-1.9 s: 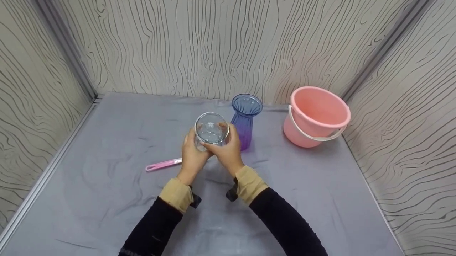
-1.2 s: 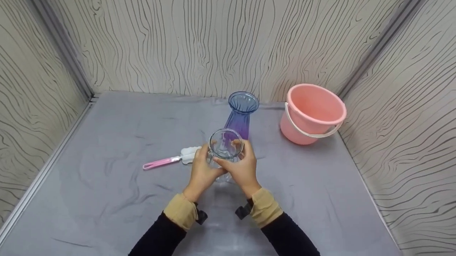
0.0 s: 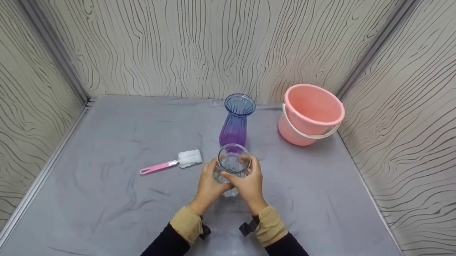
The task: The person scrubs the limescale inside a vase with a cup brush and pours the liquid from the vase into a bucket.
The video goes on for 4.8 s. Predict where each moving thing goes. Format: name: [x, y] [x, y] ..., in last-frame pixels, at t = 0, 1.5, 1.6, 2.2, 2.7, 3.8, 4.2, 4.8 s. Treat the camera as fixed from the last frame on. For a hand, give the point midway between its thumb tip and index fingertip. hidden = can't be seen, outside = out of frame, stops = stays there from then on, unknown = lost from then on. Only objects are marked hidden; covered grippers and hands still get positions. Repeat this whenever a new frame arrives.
cup brush with pink handle and white sponge head: [172, 164] [172, 164] [172, 164] [171, 162] [171, 157] [181, 135] [196, 138] [211, 145]
left hand: [237, 176] [189, 175] [182, 175] [159, 170] [150, 161] [153, 133] [174, 134] [200, 139]

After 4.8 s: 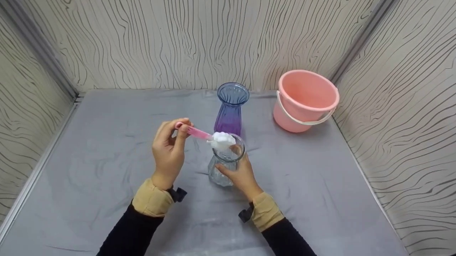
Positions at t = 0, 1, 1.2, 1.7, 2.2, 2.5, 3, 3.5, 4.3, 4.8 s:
cup brush with pink handle and white sponge head: [205, 136] [223, 146] [225, 149] [229, 152] [231, 155] stops
left hand: [194, 130] [227, 142] [232, 146] [236, 151] [240, 154] [240, 150] [241, 148] [243, 156] [240, 150] [241, 149]

